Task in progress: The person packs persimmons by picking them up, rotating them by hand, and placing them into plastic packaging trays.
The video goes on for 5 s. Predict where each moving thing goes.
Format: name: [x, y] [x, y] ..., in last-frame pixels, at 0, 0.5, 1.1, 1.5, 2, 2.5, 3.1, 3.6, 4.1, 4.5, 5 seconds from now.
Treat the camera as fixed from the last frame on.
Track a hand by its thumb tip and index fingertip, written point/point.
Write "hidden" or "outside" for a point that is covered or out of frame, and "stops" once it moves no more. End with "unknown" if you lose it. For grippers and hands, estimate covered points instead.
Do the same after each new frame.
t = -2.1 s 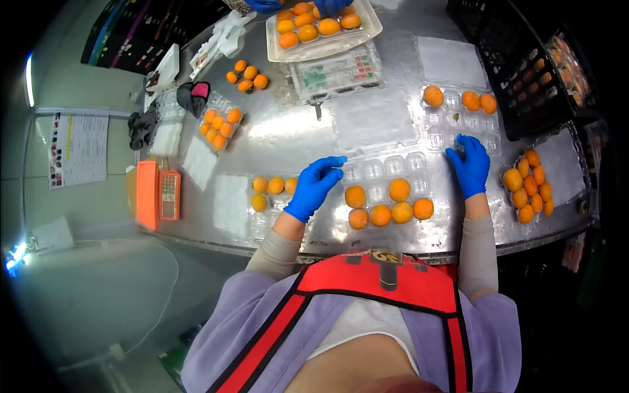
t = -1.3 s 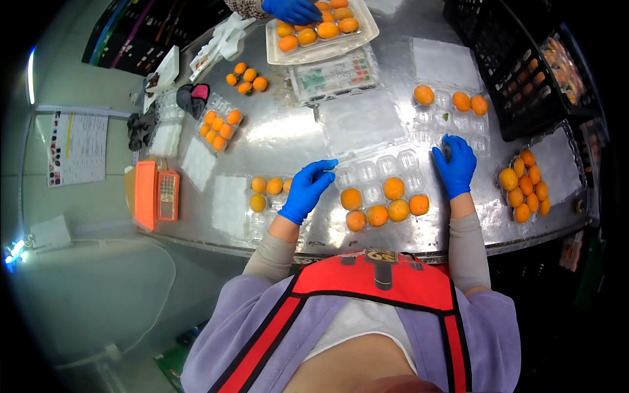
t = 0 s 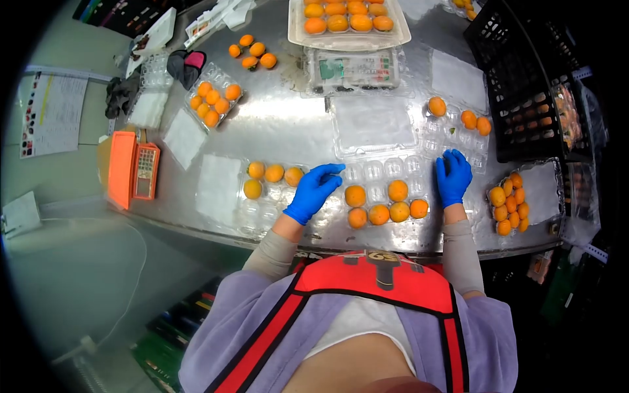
orange persimmon: [355, 196] [355, 196] [355, 196] [355, 196] [355, 196] [356, 195] [371, 179] [407, 183] [389, 158] [390, 163] [418, 175]
left hand: [338, 182]/[340, 168] [336, 188]/[340, 174] [330, 189]/[332, 177] [343, 193]/[340, 176] [353, 210]/[349, 182] [354, 205]/[354, 182] [367, 198]/[370, 162] [400, 209]/[409, 158] [366, 158]/[390, 149] [384, 176]/[387, 139] [398, 206]/[390, 132]
right hand: [439, 161]/[447, 155] [439, 163]/[445, 155] [446, 179]/[453, 165] [440, 192]/[445, 176] [435, 191]/[439, 175] [437, 192]/[440, 179] [427, 177]/[425, 160] [425, 188]/[414, 152] [421, 184]/[415, 154] [422, 180]/[418, 148] [412, 201]/[446, 137]

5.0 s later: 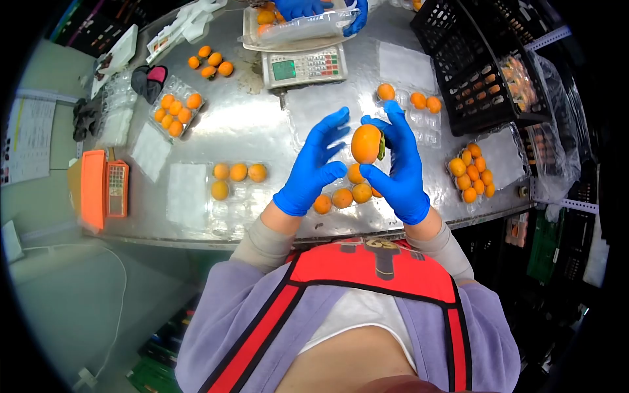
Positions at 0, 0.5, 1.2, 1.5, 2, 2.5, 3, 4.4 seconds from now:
orange persimmon: [367, 143] [358, 146] [366, 150] [364, 148] [362, 148] [354, 149] [374, 143] [434, 119]
left hand: [351, 170]/[337, 111] [359, 168]/[355, 121] [366, 176]/[351, 109] [364, 162]/[361, 120] [362, 151]/[367, 125] [350, 128]/[361, 125] [371, 171]/[367, 119] [349, 176]/[356, 150]
right hand: [364, 166]/[387, 106] [361, 169]/[387, 115] [381, 157]/[365, 115] [376, 157]/[368, 117] [376, 155]/[367, 118] [364, 154]/[362, 117] [397, 138]/[363, 116] [427, 119]/[441, 114]

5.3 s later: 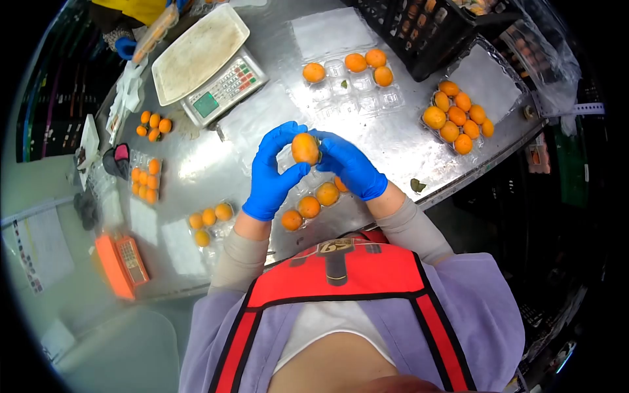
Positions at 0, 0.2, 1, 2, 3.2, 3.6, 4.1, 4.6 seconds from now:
orange persimmon: [306, 149] [314, 146] [331, 142] [319, 150] [325, 138] [315, 144] [316, 146] [325, 142]
left hand: [309, 165]/[300, 134] [318, 163]/[306, 129] [311, 158]/[307, 120] [323, 173]/[296, 115] [308, 161]/[298, 111] [318, 164]/[297, 110] [318, 170]/[289, 114] [318, 171]/[289, 110]
right hand: [327, 140]/[308, 136] [333, 142]/[307, 140] [329, 162]/[346, 107] [340, 155]/[327, 115] [321, 160]/[349, 97] [318, 164]/[339, 101] [339, 145]/[317, 112] [327, 163]/[344, 99]

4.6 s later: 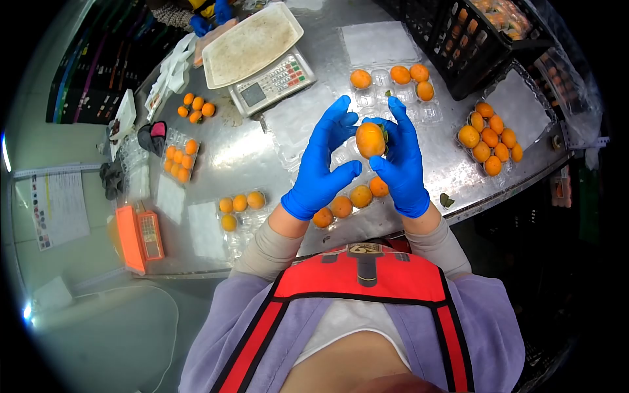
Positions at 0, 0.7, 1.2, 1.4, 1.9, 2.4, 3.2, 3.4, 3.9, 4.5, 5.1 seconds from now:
orange persimmon: [371, 140] [361, 146] [359, 146] [361, 147] [367, 154] [366, 152] [366, 144] [364, 147] [362, 149] [367, 153] [366, 153]
left hand: [363, 165]/[342, 105] [355, 151]/[354, 116] [363, 167]/[346, 112] [366, 169]/[347, 115] [365, 174]/[357, 124] [366, 175]/[355, 125] [361, 169]/[347, 109] [361, 166]/[353, 114] [365, 175]/[350, 119] [366, 175]/[357, 123] unknown
right hand: [372, 159]/[393, 103] [360, 165]/[377, 123] [370, 162]/[392, 104] [366, 159]/[384, 107] [376, 151]/[387, 108] [405, 132]/[395, 105] [364, 162]/[394, 111] [362, 166]/[380, 126] [366, 169]/[399, 106] [374, 156]/[391, 106] [374, 151]/[382, 111]

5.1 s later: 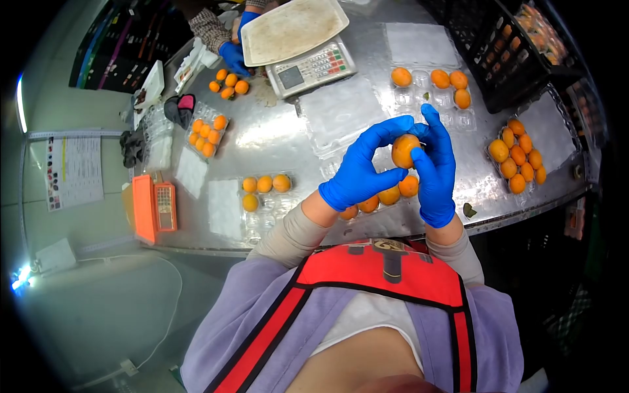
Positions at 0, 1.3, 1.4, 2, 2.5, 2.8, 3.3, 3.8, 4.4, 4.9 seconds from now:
orange persimmon: [407, 150] [399, 134] [399, 134] [398, 138] [401, 140] [398, 134] [400, 134] [390, 132] [353, 114] [237, 113]
right hand: [416, 150]/[426, 111] [397, 157]/[422, 101] [395, 156]/[429, 102] [402, 158]/[417, 112] [419, 140]/[425, 106] [419, 138]/[419, 106] [395, 157]/[428, 104] [398, 158]/[421, 110] [378, 134]/[395, 93] [366, 122]/[367, 95]

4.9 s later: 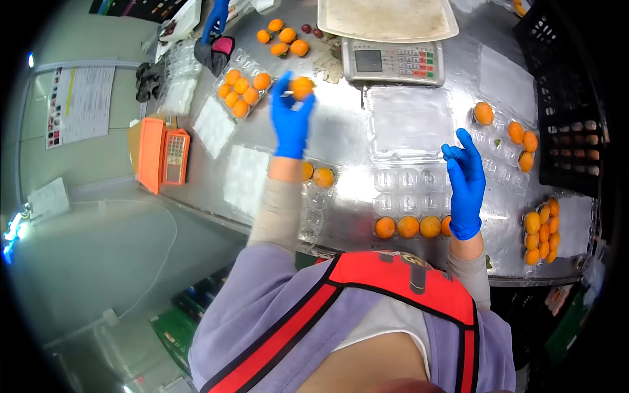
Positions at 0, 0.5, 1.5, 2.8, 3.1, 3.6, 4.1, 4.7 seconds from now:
orange persimmon: [301, 88] [249, 70] [259, 74] stops
yellow-orange persimmon: [429, 227] [429, 227] [429, 227] [469, 206] [476, 205] [471, 202] [474, 209] [479, 207]
left hand: [312, 96]/[291, 76] [255, 71]/[240, 67] [385, 124]/[391, 115] [458, 227]/[484, 190] [469, 229]/[479, 175] [469, 230]/[483, 166] [471, 245]/[503, 186] [468, 222]/[478, 170]
right hand: [450, 164]/[461, 133] [450, 153]/[458, 128] [481, 176]/[488, 157] [479, 229]/[492, 185] [467, 225]/[512, 199] [480, 232]/[518, 191] [500, 224]/[473, 181] [469, 230]/[516, 198]

